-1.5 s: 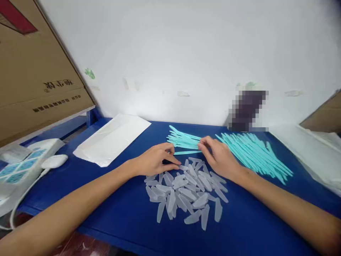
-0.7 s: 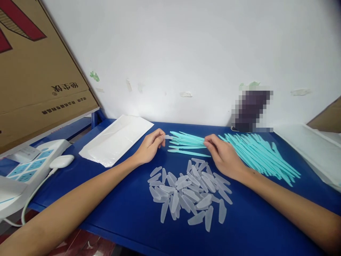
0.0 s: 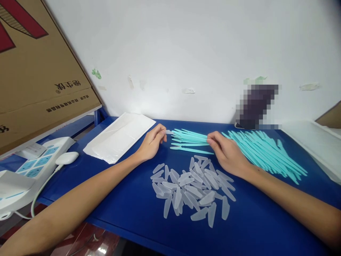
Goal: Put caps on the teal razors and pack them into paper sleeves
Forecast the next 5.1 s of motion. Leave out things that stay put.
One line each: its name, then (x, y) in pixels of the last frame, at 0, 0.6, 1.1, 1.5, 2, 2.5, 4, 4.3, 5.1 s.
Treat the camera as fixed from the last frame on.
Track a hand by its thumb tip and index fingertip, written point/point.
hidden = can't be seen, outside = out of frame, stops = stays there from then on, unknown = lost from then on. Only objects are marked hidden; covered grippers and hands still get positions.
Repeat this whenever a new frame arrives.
teal razor: (190, 134) (189, 135) (191, 147) (194, 150) stops
translucent razor cap: (168, 132) (168, 131) (176, 146) hidden hidden hidden (177, 148) (177, 148) hidden
translucent razor cap: hidden hidden hidden hidden (186, 166) (182, 160) (175, 137) (174, 136) (176, 142)
left hand: (165, 131)/(165, 137) (164, 130)/(165, 136) (177, 149)/(177, 150) (181, 158)/(188, 158) (184, 164)/(186, 165) (182, 158)/(181, 158) (173, 138)/(171, 137) (172, 137)/(170, 135) (173, 142)/(175, 141)
right hand: (208, 140)/(210, 145) (209, 139)/(210, 145) (205, 145)/(205, 149) (206, 141)/(208, 144) (203, 144)/(204, 147) (207, 140)/(208, 146) (212, 137)/(207, 133) (211, 138)/(206, 136) (208, 141)/(206, 144)

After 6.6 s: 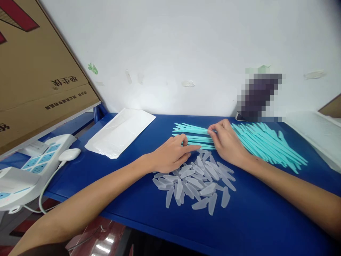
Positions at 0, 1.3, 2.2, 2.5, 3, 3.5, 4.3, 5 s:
teal razor: (192, 129) (193, 126) (190, 133) (191, 135) (191, 139) hidden hidden hidden
translucent razor cap: hidden (169, 124) (176, 131) (177, 133) (178, 138) hidden hidden hidden
translucent razor cap: hidden hidden hidden hidden hidden (188, 167) (168, 131) (173, 127)
left hand: (190, 153)/(202, 149) (170, 123)/(168, 124) (177, 129)/(172, 134) (177, 131)/(173, 137) (178, 142)/(176, 145) (193, 177)/(190, 165) (168, 122)/(166, 127) (171, 130)/(172, 127)
right hand: (210, 131)/(209, 133) (214, 129)/(213, 131) (207, 137)/(206, 140) (210, 135)/(207, 139) (204, 139)/(205, 141) (209, 133)/(210, 135) stops

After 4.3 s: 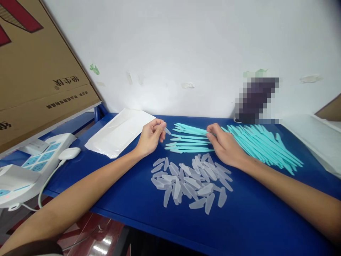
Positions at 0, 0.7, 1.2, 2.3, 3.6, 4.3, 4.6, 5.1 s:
teal razor: (191, 129) (191, 129) (190, 130) (188, 137) hidden hidden hidden hidden
translucent razor cap: (167, 131) (172, 127) (172, 128) (175, 135) hidden hidden hidden hidden
teal razor: hidden hidden hidden hidden (191, 127) (191, 129) (190, 134) (193, 141)
translucent razor cap: hidden hidden hidden hidden (171, 127) (170, 126) (174, 133) (179, 138)
left hand: (168, 122)/(165, 128) (170, 131)/(171, 128) (169, 129)/(170, 127) (173, 134)/(172, 136) (172, 129)/(168, 129) (171, 128)/(168, 129) (173, 133)/(172, 134) (177, 143)/(179, 145)
right hand: (208, 134)/(209, 136) (209, 133)/(209, 134) (208, 133)/(207, 135) (205, 136)/(201, 137) (211, 132)/(213, 135) (209, 133)/(210, 137) (207, 135)/(208, 139) (205, 136)/(202, 134)

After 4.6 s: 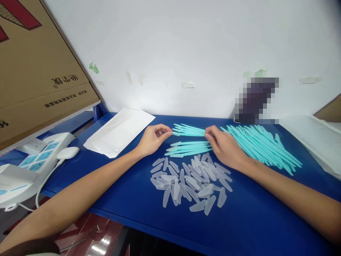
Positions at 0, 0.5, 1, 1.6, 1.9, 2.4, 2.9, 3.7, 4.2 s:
teal razor: (190, 134) (192, 141) hidden hidden hidden hidden hidden hidden hidden
translucent razor cap: (174, 133) (178, 138) hidden hidden hidden hidden hidden hidden hidden
teal razor: hidden hidden hidden (191, 135) (191, 135) (194, 122) (188, 125) (184, 132) (184, 130)
translucent razor cap: hidden hidden hidden (188, 160) (188, 159) (168, 121) (161, 121) (163, 125) (167, 124)
left hand: (173, 133)/(172, 134) (177, 143)/(178, 145) (188, 168)/(194, 165) (186, 158)/(189, 157) (185, 157)/(184, 159) (169, 125)/(170, 121) (167, 123)/(164, 122) (166, 121)/(162, 127) (167, 122)/(169, 124)
right hand: (206, 135)/(207, 139) (205, 136)/(201, 134) (206, 135)/(203, 138) (207, 135)/(207, 139) (207, 137)/(208, 141) (209, 133)/(210, 136) (209, 135)/(209, 139) (205, 138)/(205, 141) (205, 138)/(201, 137)

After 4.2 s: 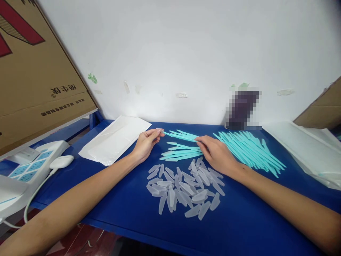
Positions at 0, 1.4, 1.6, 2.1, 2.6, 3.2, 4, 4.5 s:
teal razor: (180, 137) (186, 142) (187, 144) hidden hidden hidden hidden hidden
translucent razor cap: (163, 132) (173, 143) hidden hidden hidden hidden hidden hidden
translucent razor cap: hidden hidden hidden hidden hidden hidden (180, 159) (167, 134)
left hand: (162, 130)/(164, 132) (173, 144)/(174, 145) (180, 163)/(185, 162) (182, 171)/(194, 169) (183, 176)/(201, 174) (181, 177)/(195, 178) (180, 163)/(183, 163) (167, 136)/(166, 132)
right hand: (199, 144)/(195, 144) (198, 143)/(196, 139) (199, 143)/(196, 142) (199, 143)/(199, 145) (200, 141)/(199, 146) (200, 142)/(201, 146) (202, 139)/(205, 144) (202, 140)/(204, 145)

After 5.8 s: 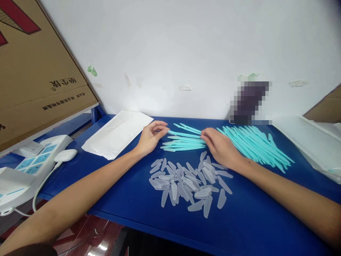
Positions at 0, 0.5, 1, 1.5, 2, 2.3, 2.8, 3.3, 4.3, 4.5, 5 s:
translucent razor cap: (169, 132) (173, 137) stops
teal razor: (191, 128) (191, 128) (191, 128) (191, 128) (191, 128) (191, 128) (192, 130) (193, 131) (201, 120) (193, 129) (186, 136)
translucent razor cap: hidden hidden hidden hidden hidden hidden hidden (185, 162) (170, 130) (168, 129) (165, 127)
left hand: (169, 131)/(167, 127) (172, 137)/(173, 135) (165, 133)/(167, 134) (169, 138)/(166, 141) (170, 134)/(167, 138) (169, 136)/(167, 139) (186, 170)/(192, 170) (183, 161)/(184, 164) (168, 128)/(170, 132) (166, 126)/(169, 131) (166, 125)/(167, 129)
right hand: (203, 137)/(203, 140) (203, 136)/(203, 140) (201, 138)/(200, 139) (198, 141)/(199, 143) (200, 140)/(200, 143) (199, 140)/(195, 134) (202, 136)/(198, 138) (203, 137)/(203, 139) (210, 140)/(214, 144) (209, 143)/(214, 147) (206, 146)/(212, 151)

